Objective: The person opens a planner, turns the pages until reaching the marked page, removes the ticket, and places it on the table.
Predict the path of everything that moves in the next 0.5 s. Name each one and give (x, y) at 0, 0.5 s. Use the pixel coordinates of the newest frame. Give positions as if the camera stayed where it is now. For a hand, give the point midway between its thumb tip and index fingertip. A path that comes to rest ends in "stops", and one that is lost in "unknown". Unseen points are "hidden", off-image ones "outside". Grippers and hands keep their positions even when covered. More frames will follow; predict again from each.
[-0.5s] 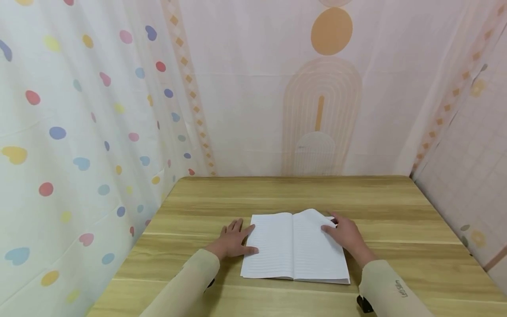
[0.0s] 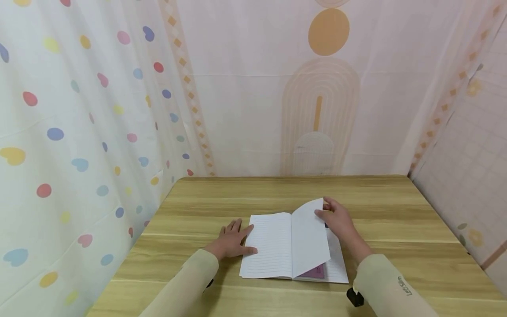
right hand: (308, 203) (294, 201)

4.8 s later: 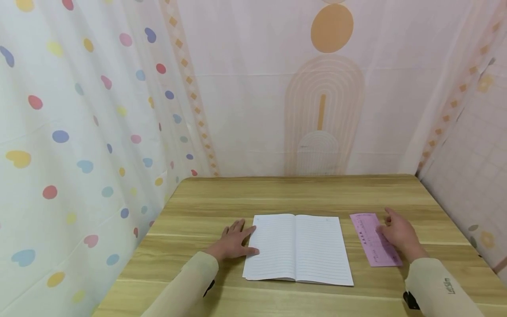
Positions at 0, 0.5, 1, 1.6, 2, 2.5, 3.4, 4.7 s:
lined notebook with green cover: (295, 249) (295, 249) (295, 249) (295, 249) (296, 248) (296, 247) (296, 247) (320, 246)
left hand: (245, 237) (243, 229) (245, 224) (246, 224) (248, 225) (248, 224) (247, 216) (299, 238)
right hand: (370, 216) (355, 216) (332, 222) (321, 238) (322, 241) (322, 241) (323, 240) (328, 239)

